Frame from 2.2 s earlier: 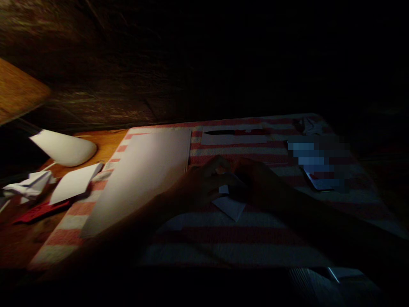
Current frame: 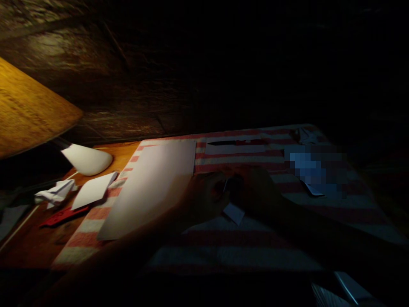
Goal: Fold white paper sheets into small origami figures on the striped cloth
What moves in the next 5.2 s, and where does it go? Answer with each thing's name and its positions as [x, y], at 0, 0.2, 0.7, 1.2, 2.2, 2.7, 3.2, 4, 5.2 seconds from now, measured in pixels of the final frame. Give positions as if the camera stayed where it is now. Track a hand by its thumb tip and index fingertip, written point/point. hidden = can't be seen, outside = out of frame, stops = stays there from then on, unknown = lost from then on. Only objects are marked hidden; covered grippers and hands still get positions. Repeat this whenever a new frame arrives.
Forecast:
left hand: [225, 192]/[229, 188] [224, 193]/[225, 192] [223, 194]/[224, 191] [222, 196]/[224, 191] [225, 195]/[227, 189] [225, 195]/[227, 190] [225, 196]/[227, 190] [224, 194]/[227, 190] [222, 199]/[225, 199]
right hand: [232, 182]/[230, 184] [231, 182]/[228, 184] [234, 185]/[229, 185] [237, 191]/[237, 188] [233, 194]/[235, 187] [232, 196]/[237, 190] [234, 196]/[238, 190] [234, 197]/[237, 189] [239, 200]/[235, 195]

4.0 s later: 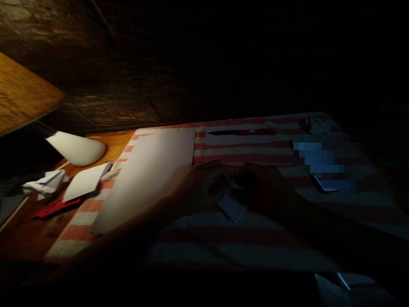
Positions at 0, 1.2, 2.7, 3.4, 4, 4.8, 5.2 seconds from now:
small folded white origami paper: [233, 200] [232, 203] [231, 207] stops
left hand: [225, 187]/[228, 183] [222, 193]/[226, 193] [224, 203]/[224, 200] [224, 204]/[233, 201] [227, 205]/[234, 207] [227, 204]/[231, 206] [229, 205]/[231, 187]
right hand: [235, 191]/[239, 183] [241, 194]/[236, 188] [245, 201]/[247, 204] [243, 207]/[244, 204] [246, 205]/[249, 208] [236, 197]/[220, 189] [239, 200]/[231, 185]

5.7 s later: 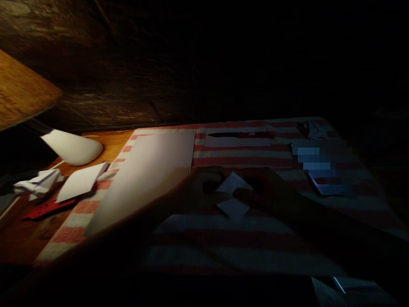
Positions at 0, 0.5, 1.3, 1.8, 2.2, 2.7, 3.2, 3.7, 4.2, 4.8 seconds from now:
small folded white origami paper: [233, 195] [236, 178] [232, 168] [218, 159] [222, 165] [220, 170] [225, 175] [235, 173] [230, 178] [227, 179]
left hand: [230, 197]/[226, 197] [228, 177]/[222, 186] [224, 162]/[219, 175] [211, 150]/[212, 163] [214, 158]/[211, 170] [221, 162]/[212, 178] [225, 170]/[219, 179] [223, 177]/[218, 173] [222, 178]/[215, 174] [220, 177]/[215, 177]
right hand: [233, 195]/[229, 191] [236, 177]/[236, 185] [234, 170]/[236, 182] [224, 153]/[224, 166] [227, 157]/[229, 178] [225, 163]/[227, 183] [222, 174]/[228, 186] [225, 184]/[234, 184] [228, 188]/[228, 177] [225, 192]/[226, 179]

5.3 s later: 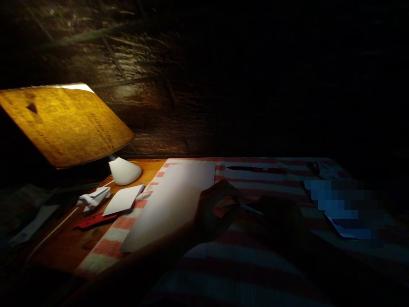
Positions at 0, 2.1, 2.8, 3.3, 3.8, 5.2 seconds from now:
small folded white origami paper: [251, 210] [243, 207] [248, 214] [247, 210] [245, 210] [246, 189]
left hand: [245, 208]/[244, 205] [242, 193]/[234, 208] [247, 196]/[235, 215] [243, 193]/[234, 211] [242, 191]/[233, 209] [235, 185]/[232, 188]
right hand: [244, 216]/[250, 215] [250, 197]/[252, 216] [251, 198]/[257, 213] [250, 193]/[258, 208] [251, 193]/[254, 207] [257, 188]/[259, 196]

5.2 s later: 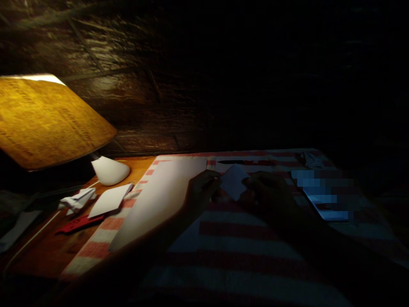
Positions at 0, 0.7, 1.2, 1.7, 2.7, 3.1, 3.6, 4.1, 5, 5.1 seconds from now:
small folded white origami paper: [235, 182] [234, 181] [231, 187] [229, 191] [230, 204] [231, 205] [233, 211] [229, 197] [235, 192] [234, 192]
left hand: [224, 178]/[221, 181] [226, 185]/[220, 180] [232, 192]/[226, 183] [236, 196]/[232, 188] [239, 204]/[235, 185] [242, 206]/[236, 191] [232, 187]/[226, 202] [223, 179]/[220, 196] [226, 189]/[219, 180] [225, 189]/[218, 178]
right hand: [245, 180]/[248, 188] [245, 183]/[240, 175] [240, 191]/[243, 173] unknown

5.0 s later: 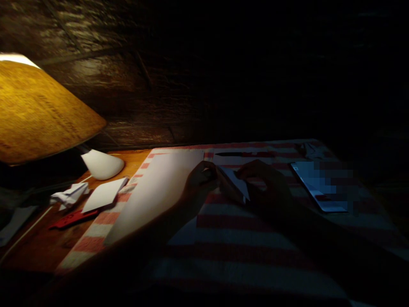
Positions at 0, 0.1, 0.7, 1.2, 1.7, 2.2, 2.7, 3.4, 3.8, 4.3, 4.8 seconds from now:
small folded white origami paper: [233, 184] [231, 184] [230, 184] [230, 184] [230, 184] [227, 186] [231, 196] [242, 213] stops
left hand: [223, 182]/[216, 172] [222, 182]/[215, 170] [226, 182]/[222, 172] [228, 186]/[227, 172] [232, 184]/[224, 176] [230, 186]/[223, 181] [236, 199]/[227, 179] [237, 211]/[248, 210] [237, 218]/[254, 221] [236, 219]/[253, 226] [235, 216]/[247, 221]
right hand: [243, 184]/[241, 181] [243, 185]/[236, 180] [237, 191]/[235, 176] [236, 190]/[234, 177] [234, 195]/[234, 176] [234, 199]/[231, 179] [239, 191]/[240, 183] [253, 205]/[244, 201] [256, 209]/[243, 202] [255, 209]/[249, 206] [259, 217]/[248, 207]

